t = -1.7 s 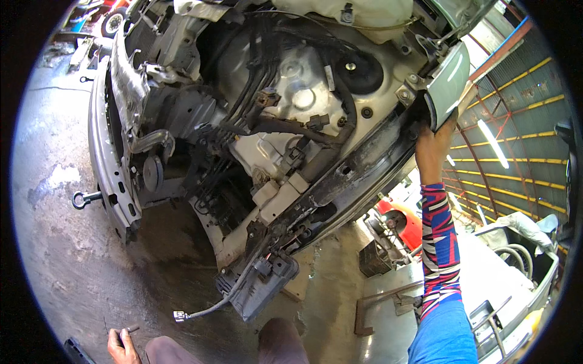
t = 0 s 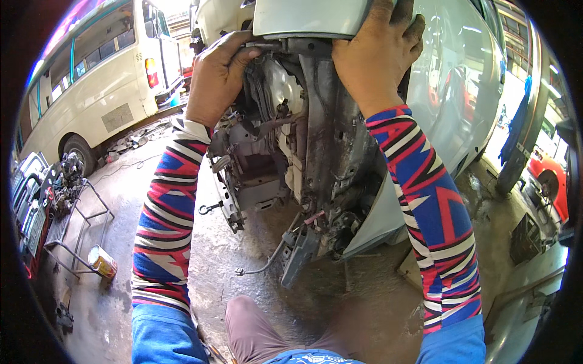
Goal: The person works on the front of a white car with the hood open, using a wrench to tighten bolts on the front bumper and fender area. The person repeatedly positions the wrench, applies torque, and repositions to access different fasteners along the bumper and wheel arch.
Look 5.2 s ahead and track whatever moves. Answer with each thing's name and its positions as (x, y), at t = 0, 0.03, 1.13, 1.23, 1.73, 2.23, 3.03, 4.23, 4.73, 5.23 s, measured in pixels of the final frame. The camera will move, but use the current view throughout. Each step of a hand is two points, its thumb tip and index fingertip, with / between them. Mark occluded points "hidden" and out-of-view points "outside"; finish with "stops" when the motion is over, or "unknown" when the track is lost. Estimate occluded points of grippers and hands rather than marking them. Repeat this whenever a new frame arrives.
L-shaped metal socket wrench: (242, 48) (242, 48) (244, 106) (241, 99) (242, 97) (242, 96) (251, 98) (259, 126) (258, 127) (255, 120)
left hand: (256, 50)/(251, 37) (256, 50)/(251, 37) (237, 69)/(255, 82) (239, 90)/(257, 112) (239, 96)/(255, 132) (239, 96)/(256, 129) (256, 118)/(266, 139) (281, 140)/(275, 153) (280, 157)/(286, 164) (258, 136)/(267, 173)
right hand: (361, 35)/outside (359, 35)/outside (262, 46)/(252, 35) (260, 44)/(252, 34) (258, 45)/(258, 37) (258, 46)/(253, 38) (257, 42)/(246, 59) (239, 81)/(249, 106) (228, 99)/(240, 105) (267, 59)/(257, 99)

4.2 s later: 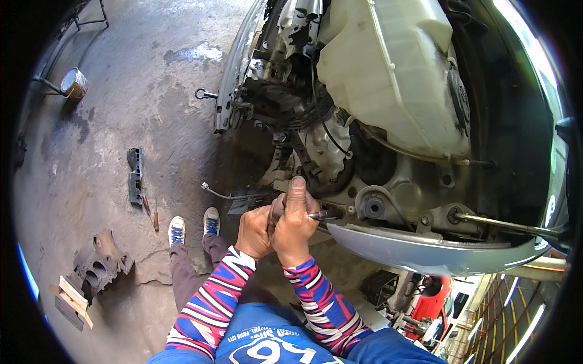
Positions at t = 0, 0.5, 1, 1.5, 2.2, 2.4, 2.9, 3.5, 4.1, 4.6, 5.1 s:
L-shaped metal socket wrench: (282, 217) (282, 213) (281, 234) (282, 209) (287, 202) (283, 197) (305, 225) (287, 252) (320, 203) (356, 237) (365, 254)
left hand: (287, 219)/(280, 211) (278, 231)/(279, 232) (275, 245)/(267, 246) (282, 221)/(295, 203) (313, 234)/(313, 215) (299, 231)/(309, 216) (322, 230)/(323, 225) (329, 240)/(328, 231) (373, 206)/(358, 201) (397, 197)/(384, 194) (396, 201)/(398, 183)
right hand: (299, 179)/(287, 213) (281, 181)/(283, 204) (313, 239)/(296, 206) (343, 236)/(329, 211) (340, 239)/(325, 216) (338, 239)/(322, 216) (338, 242)/(322, 220) (334, 237)/(316, 225) (305, 240)/(283, 223) (335, 261)/(323, 260) (347, 283)/(351, 271)

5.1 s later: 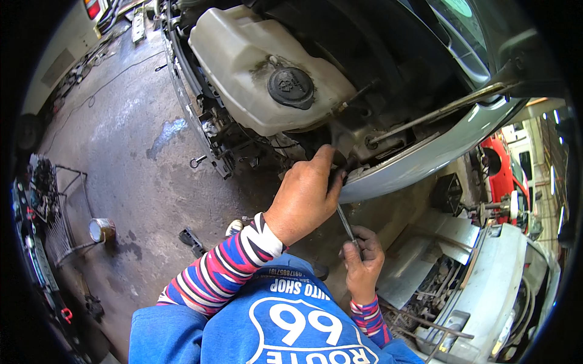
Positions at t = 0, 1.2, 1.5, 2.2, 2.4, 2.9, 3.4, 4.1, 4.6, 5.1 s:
L-shaped metal socket wrench: (343, 217) (342, 203) (335, 194) (322, 182) (323, 186) (321, 189) (315, 190) (303, 183) (321, 188) (319, 188)
left hand: (336, 173)/(332, 157) (341, 169)/(321, 166) (337, 214)/(335, 214) (324, 185)/(334, 200) (336, 191)/(342, 211) (323, 194)/(335, 212) (319, 196)/(334, 202) (308, 192)/(293, 192) (332, 198)/(345, 208) (326, 196)/(337, 211)
right hand: (346, 241)/(351, 228) (344, 217)/(341, 205) (338, 213)/(340, 203) (329, 164)/(330, 156) (326, 156)/(327, 147) (321, 155)/(321, 147) (322, 162)/(321, 150) (314, 148)/(315, 142) (315, 150)/(316, 142) (321, 154)/(323, 148)

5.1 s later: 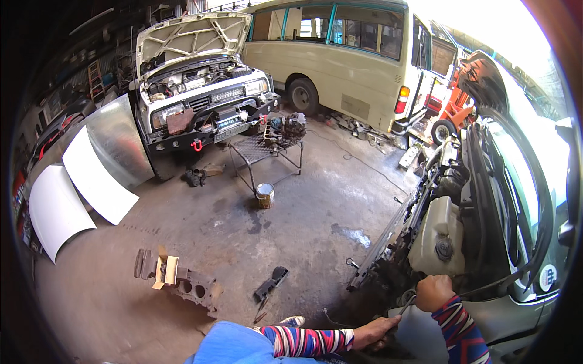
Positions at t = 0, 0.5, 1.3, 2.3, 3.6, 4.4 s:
L-shaped metal socket wrench: (403, 309) (404, 310) (399, 307) (391, 285) (324, 251) (343, 259)
left hand: (401, 315)/(392, 330) (402, 314)/(394, 331) (396, 312)/(397, 320) (389, 288)/(386, 291) (330, 252)/(325, 258) (347, 258)/(340, 262)
right hand: (422, 296)/(425, 296) (421, 296)/(424, 296) (421, 295)/(426, 293) (415, 287)/(419, 279) (411, 290)/(424, 294) (412, 295)/(423, 299)

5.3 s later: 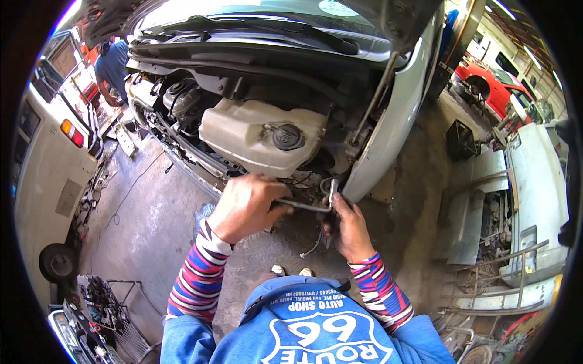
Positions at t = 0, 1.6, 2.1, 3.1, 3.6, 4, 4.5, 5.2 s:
L-shaped metal socket wrench: (296, 205) (353, 176) (347, 149) (344, 152) (348, 177) (343, 176) (327, 143) (324, 159)
left hand: (287, 210)/(285, 196) (363, 147)/(357, 142) (422, 153)/(409, 146) (408, 202)/(398, 190) (415, 238)/(408, 222) (416, 232)/(404, 218) (331, 166)/(332, 156) (319, 158)/(318, 151)
right hand: (337, 193)/(325, 202) (348, 184)/(353, 169) (319, 190)/(341, 166) (317, 185)/(345, 166) (318, 181)/(338, 168) (322, 179)/(334, 168) (332, 169)/(326, 168) (372, 170)/(353, 145)

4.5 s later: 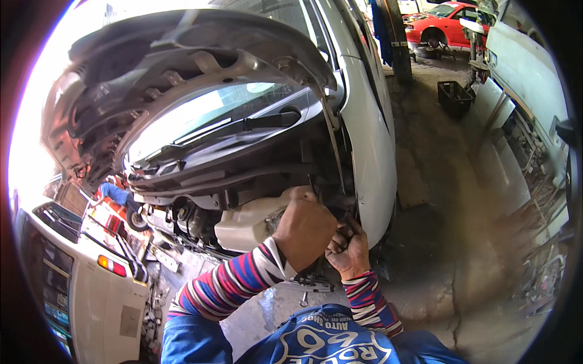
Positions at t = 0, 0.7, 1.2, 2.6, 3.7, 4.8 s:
L-shaped metal socket wrench: (321, 211) (326, 224) (322, 227) (334, 219) (326, 220) (322, 223)
left hand: (331, 231)/(328, 222) (321, 227)/(317, 222) (320, 230)/(312, 226) (380, 155)/(362, 183) (328, 225)/(323, 214) (314, 226)/(319, 220)
right hand: (339, 228)/(334, 229) (376, 206)/(346, 196) (378, 208)/(338, 198) (370, 203)/(344, 204) (356, 211)/(351, 221) (346, 210)/(345, 214)

